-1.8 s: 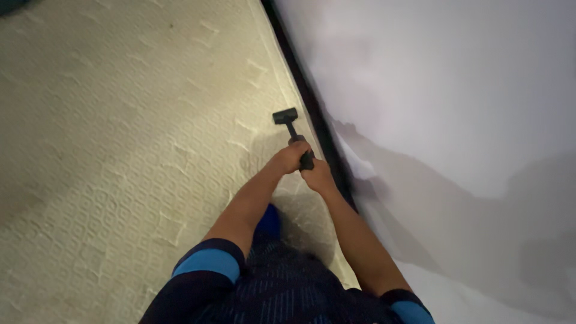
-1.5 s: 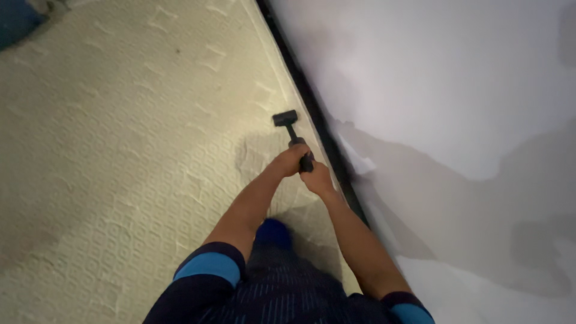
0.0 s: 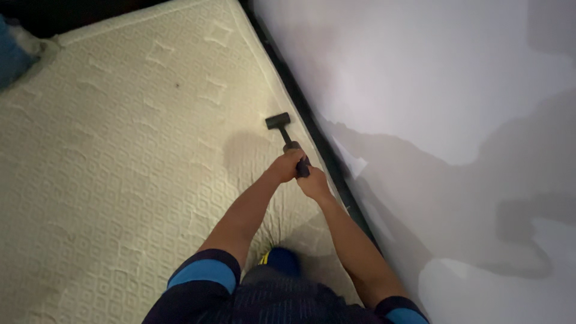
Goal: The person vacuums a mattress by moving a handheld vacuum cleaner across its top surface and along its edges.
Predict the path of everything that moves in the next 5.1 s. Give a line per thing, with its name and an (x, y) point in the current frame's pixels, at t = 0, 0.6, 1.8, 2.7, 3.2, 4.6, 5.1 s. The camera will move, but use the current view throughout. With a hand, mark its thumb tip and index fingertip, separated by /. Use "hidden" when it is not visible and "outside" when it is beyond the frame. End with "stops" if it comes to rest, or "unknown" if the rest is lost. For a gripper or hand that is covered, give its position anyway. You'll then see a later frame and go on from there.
black handheld vacuum cleaner: (292, 146) (308, 185) (297, 179) (302, 174) (332, 218) (368, 270) (357, 261)
left hand: (301, 168)/(303, 160) (319, 208)/(321, 196) (309, 202)/(312, 190) (319, 195)/(317, 189) (343, 238)/(344, 233) (387, 285)/(383, 279) (367, 277)/(369, 268)
right hand: (298, 175)/(302, 175) (320, 218)/(321, 213) (309, 210)/(311, 207) (316, 204)/(315, 200) (341, 251)/(340, 247) (390, 301)/(387, 295) (375, 294)/(373, 287)

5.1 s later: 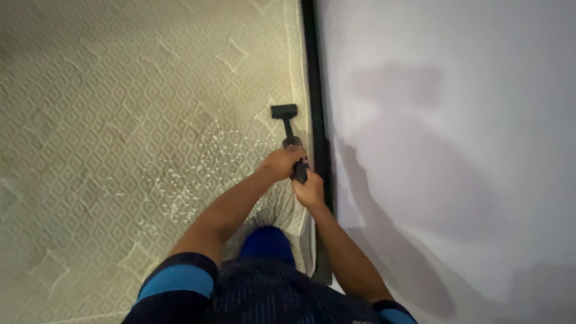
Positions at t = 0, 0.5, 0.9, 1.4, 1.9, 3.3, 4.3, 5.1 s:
black handheld vacuum cleaner: (292, 142) (276, 144) (257, 173) (231, 219) (245, 252) (305, 282) (304, 195) (313, 238)
left hand: (296, 166)/(303, 158) (278, 164)/(282, 156) (261, 196)/(266, 188) (233, 238)/(240, 233) (250, 272)/(256, 266) (309, 303)/(315, 295) (303, 218)/(313, 207) (316, 258)/(321, 251)
right hand: (295, 178)/(297, 174) (272, 181)/(275, 176) (254, 207)/(258, 203) (224, 256)/(229, 254) (247, 287)/(249, 281) (304, 319)/(307, 313) (302, 232)/(303, 230) (312, 274)/(316, 269)

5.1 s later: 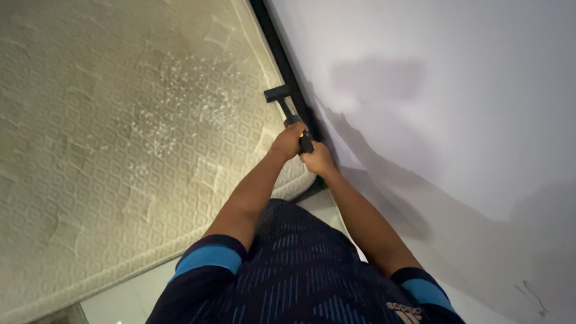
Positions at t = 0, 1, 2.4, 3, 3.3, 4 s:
black handheld vacuum cleaner: (292, 120) (329, 183) (333, 236) (343, 212) (340, 203) (337, 215)
left hand: (303, 139)/(305, 131) (339, 199)/(342, 189) (340, 252)/(344, 242) (345, 235)/(350, 219) (339, 227)/(345, 211) (338, 237)/(343, 221)
right hand: (303, 153)/(306, 150) (346, 220)/(345, 218) (338, 271)/(342, 263) (345, 242)/(350, 237) (342, 234)/(347, 227) (339, 245)/(341, 240)

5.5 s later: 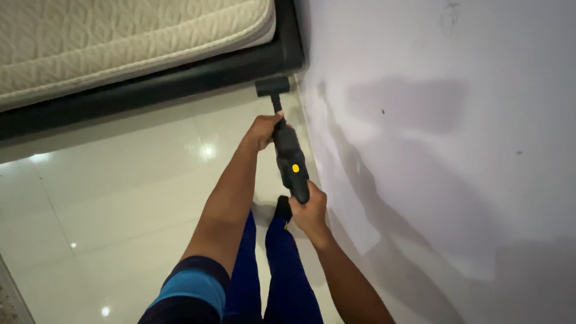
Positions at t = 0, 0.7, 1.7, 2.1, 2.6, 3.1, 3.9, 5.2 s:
black handheld vacuum cleaner: (286, 142) (296, 97) (286, 101) (282, 99) (275, 115) (274, 114) (269, 114) (243, 113)
left hand: (281, 112)/(286, 123) (290, 111)/(296, 97) (292, 129)/(296, 123) (288, 125)/(292, 119) (282, 142)/(288, 133) (281, 141)/(287, 132) (278, 142)/(282, 132) (256, 139)/(259, 129)
right hand: (295, 195)/(295, 186) (295, 136)/(297, 130) (288, 144)/(291, 139) (285, 142)/(286, 138) (281, 159)/(285, 151) (280, 158)/(283, 154) (279, 156)/(283, 150) (255, 156)/(258, 150)

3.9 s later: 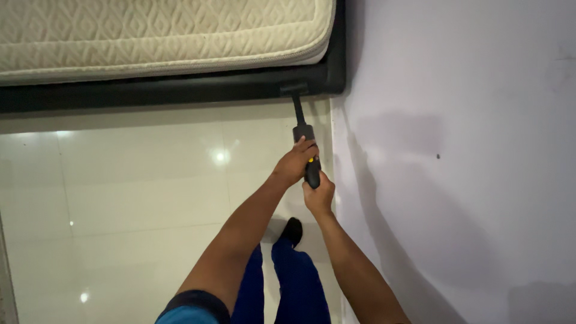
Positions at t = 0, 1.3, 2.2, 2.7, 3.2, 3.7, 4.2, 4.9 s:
black handheld vacuum cleaner: (304, 135) (278, 130) (273, 133) (274, 145) (270, 173) (257, 147) (253, 136) (249, 144)
left hand: (308, 165)/(314, 156) (286, 158)/(292, 149) (278, 161)/(285, 151) (280, 173)/(288, 162) (259, 135)/(270, 142) (248, 112)/(261, 123) (244, 105)/(257, 115) (240, 117)/(252, 126)
right hand: (306, 181)/(311, 175) (281, 176)/(286, 170) (276, 180)/(281, 175) (281, 200)/(283, 192) (285, 251)/(289, 243) (266, 218)/(269, 206) (259, 204)/(262, 201) (246, 196)/(251, 192)

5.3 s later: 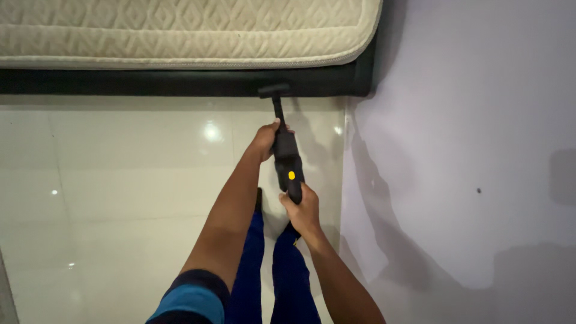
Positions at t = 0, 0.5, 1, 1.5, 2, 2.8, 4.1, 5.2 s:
black handheld vacuum cleaner: (285, 144) (284, 129) (317, 131) (322, 137) (284, 131) (251, 129) (354, 134) (366, 119)
left hand: (277, 119)/(288, 128) (286, 166)/(306, 144) (324, 165)/(333, 158) (329, 167)/(335, 163) (297, 161)/(304, 153) (267, 163)/(272, 154) (350, 169)/(358, 162) (364, 149)/(368, 150)
right hand: (281, 196)/(287, 198) (297, 175)/(305, 175) (323, 177)/(330, 177) (327, 183)/(333, 183) (295, 178)/(302, 177) (266, 179)/(270, 172) (347, 181)/(353, 176) (354, 160)/(356, 164)

